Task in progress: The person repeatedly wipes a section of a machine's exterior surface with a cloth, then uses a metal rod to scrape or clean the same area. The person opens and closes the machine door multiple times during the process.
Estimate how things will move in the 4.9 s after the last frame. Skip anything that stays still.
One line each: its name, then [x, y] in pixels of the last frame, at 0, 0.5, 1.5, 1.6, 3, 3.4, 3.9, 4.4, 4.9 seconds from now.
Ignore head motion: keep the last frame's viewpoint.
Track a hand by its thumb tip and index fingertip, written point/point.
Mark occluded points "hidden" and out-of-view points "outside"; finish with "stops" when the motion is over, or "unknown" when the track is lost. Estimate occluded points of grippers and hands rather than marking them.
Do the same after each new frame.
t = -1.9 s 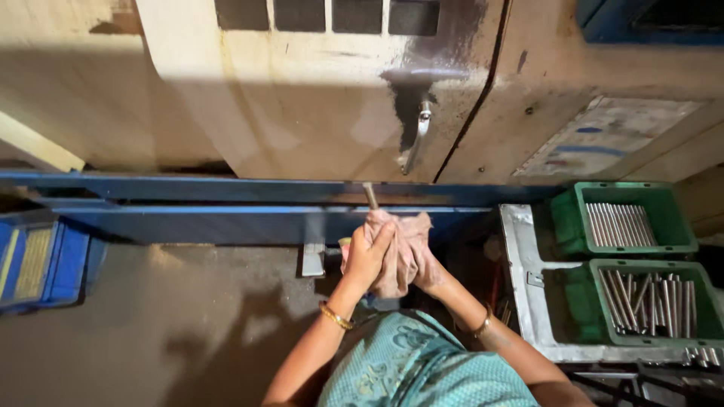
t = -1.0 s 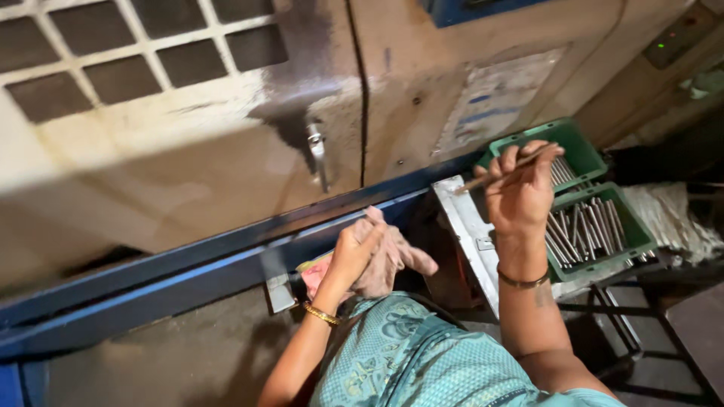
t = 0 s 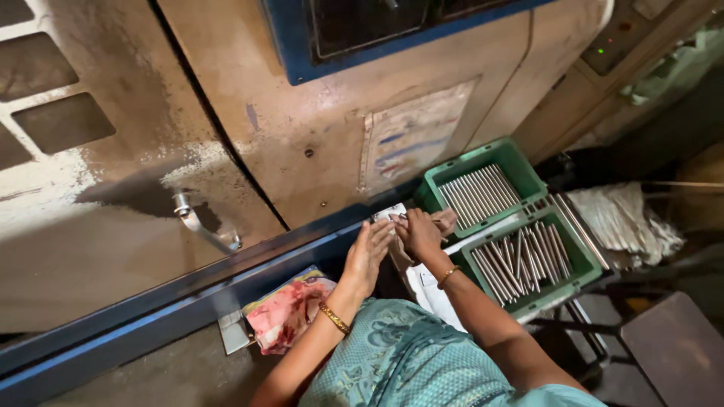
brown wiping cloth: [428, 230] [405, 241] stops
steel rod: [423, 220] [415, 187] [288, 287] [271, 303] [237, 333] [224, 207] [221, 51] [228, 47] [220, 64]
left hand: [365, 225]/[387, 222] [380, 222]/[380, 210] [266, 301]/[280, 284] [248, 324]/[261, 306] [205, 331]/[197, 317] [150, 247]/[153, 236] [122, 51]/outside [125, 43]/outside [125, 46]/outside
right hand: [389, 221]/[402, 210] [410, 174]/[412, 153] [282, 270]/[266, 273] [267, 286]/[254, 285] [184, 367]/[182, 353] [192, 208]/[182, 197] [179, 35]/[188, 16] [197, 34]/[206, 17] [188, 37]/[202, 36]

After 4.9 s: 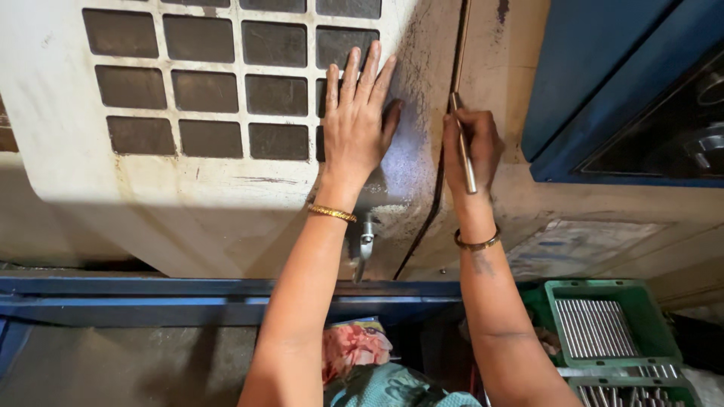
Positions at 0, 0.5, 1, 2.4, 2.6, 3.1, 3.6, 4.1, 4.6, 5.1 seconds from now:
steel rod: [464, 142] [474, 142] [483, 138] [441, 146] stops
left hand: [398, 105]/[389, 54] [398, 106]/[389, 55] [398, 106]/[390, 54] [392, 153]/[376, 103] [388, 171]/[373, 124] [392, 207]/[370, 166] [393, 209]/[372, 166] [391, 209]/[373, 168] [389, 209]/[372, 169] [385, 212]/[370, 173]
right hand: [451, 115]/[462, 118] [459, 108]/[466, 120] [468, 107]/[471, 120] [423, 125]/[431, 119] [423, 123]/[430, 117] [423, 121]/[431, 115] [424, 121]/[432, 116] [425, 122]/[432, 114] stops

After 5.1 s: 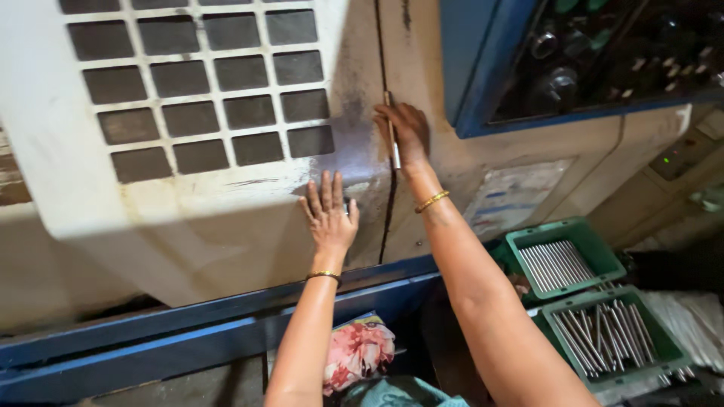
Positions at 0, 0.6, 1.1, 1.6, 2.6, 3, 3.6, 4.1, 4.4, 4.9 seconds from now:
steel rod: [391, 131] [406, 136] [416, 142] [380, 222] [360, 241] [360, 233] [346, 251] [370, 245] [399, 211] [423, 175]
left hand: [357, 196]/[338, 164] [347, 205]/[333, 175] [350, 208]/[337, 178] [360, 253]/[359, 238] [349, 262]/[351, 254] [333, 266]/[345, 251] [363, 274]/[361, 264] [337, 273]/[339, 264] [322, 261]/[321, 251] [357, 222]/[360, 204]
right hand: [374, 118]/[377, 107] [386, 124]/[384, 113] [400, 134]/[404, 137] [369, 206]/[372, 225] [368, 232]/[365, 213] [377, 205]/[373, 191] [343, 234]/[331, 234] [377, 226]/[355, 247] [405, 197]/[386, 209] [408, 171]/[404, 155]

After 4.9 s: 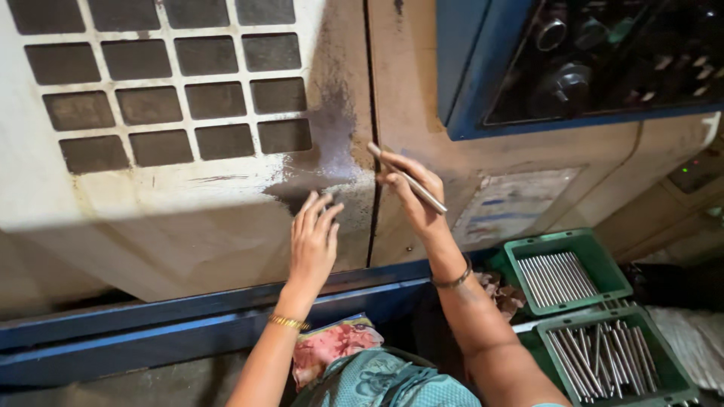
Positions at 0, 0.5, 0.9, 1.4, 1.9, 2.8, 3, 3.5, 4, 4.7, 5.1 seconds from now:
steel rod: [407, 179] [399, 152] [384, 166] [383, 167] [390, 164] [415, 163] [417, 163] [420, 160] [421, 159] [398, 212] [391, 213]
left hand: [335, 226]/[339, 206] [334, 219]/[352, 200] [333, 223]/[356, 197] [331, 225]/[357, 194] [326, 223]/[352, 192] [321, 222]/[345, 195] [321, 222]/[345, 195] [319, 222]/[344, 194] [320, 222]/[343, 196] [361, 237]/[365, 229] [371, 256]/[374, 248]
right hand: [390, 174]/[387, 155] [372, 157]/[381, 128] [363, 166]/[367, 142] [364, 162]/[364, 142] [373, 162]/[375, 140] [394, 158]/[401, 139] [398, 156]/[402, 138] [403, 152]/[400, 140] [408, 154]/[403, 139] [406, 188]/[384, 215] [395, 193]/[366, 205]

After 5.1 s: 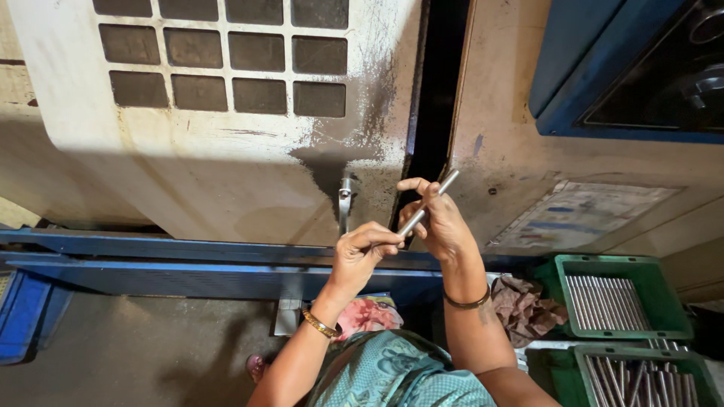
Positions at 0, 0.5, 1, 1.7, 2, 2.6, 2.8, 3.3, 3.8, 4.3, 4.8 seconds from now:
steel rod: [428, 205] [426, 209] [452, 189] [458, 132] [459, 140] [463, 141] [469, 143] [483, 148] [491, 147] [517, 142] [387, 143]
white sliding machine door with grid window: [230, 94] [230, 94] [230, 94] [230, 94] [230, 94] [228, 91] [228, 92] [218, 96] [199, 97] [198, 95] [212, 97]
left hand: [395, 247]/[400, 239] [387, 246]/[396, 241] [366, 210]/[383, 196] [397, 131]/[387, 88] [409, 148]/[386, 93] [411, 154]/[386, 91] [408, 156]/[383, 92] [374, 152]/[351, 96] [337, 136]/[308, 95] [331, 99]/[295, 65] [327, 109]/[306, 68]
right hand: [436, 184]/[401, 191] [428, 185]/[400, 203] [463, 174]/[433, 178] [437, 133]/[446, 112] [437, 139]/[446, 120] [444, 131]/[451, 119] [452, 130]/[457, 121] [471, 134]/[470, 126] [480, 132]/[477, 125] [526, 139]/[501, 126] [370, 117]/[358, 116]

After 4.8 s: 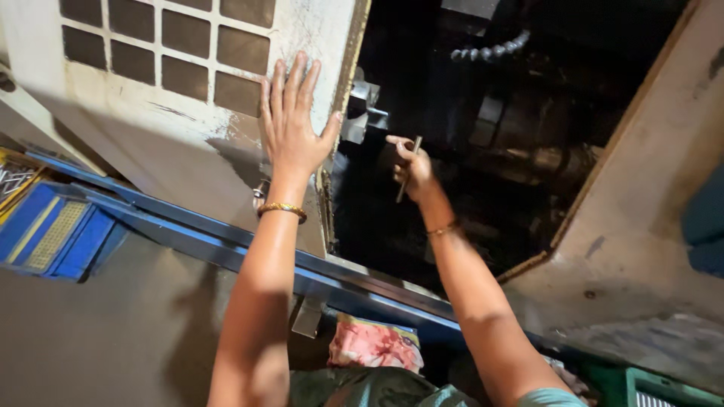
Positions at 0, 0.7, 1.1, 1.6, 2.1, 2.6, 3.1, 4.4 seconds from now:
steel rod: [408, 170] [399, 135] [402, 121] [388, 115] [383, 113] [383, 110] [383, 112] [378, 114]
machined steel rod: [378, 112] [402, 124] [387, 137] [411, 136] [373, 133] [374, 130] [373, 131] [439, 229]
left hand: [337, 116]/[316, 60] [348, 125]/[326, 71] [346, 128]/[324, 75] [346, 128]/[325, 73] [346, 127]/[324, 73] [342, 124]/[321, 70] [342, 126]/[321, 73] [357, 127]/[340, 81]
right hand: [395, 135]/[384, 130] [444, 117]/[424, 104] [444, 106]/[410, 110] [411, 104]/[416, 107] [354, 129]/[405, 106] [352, 131]/[404, 103] [355, 131]/[404, 105] [441, 212]/[438, 200]

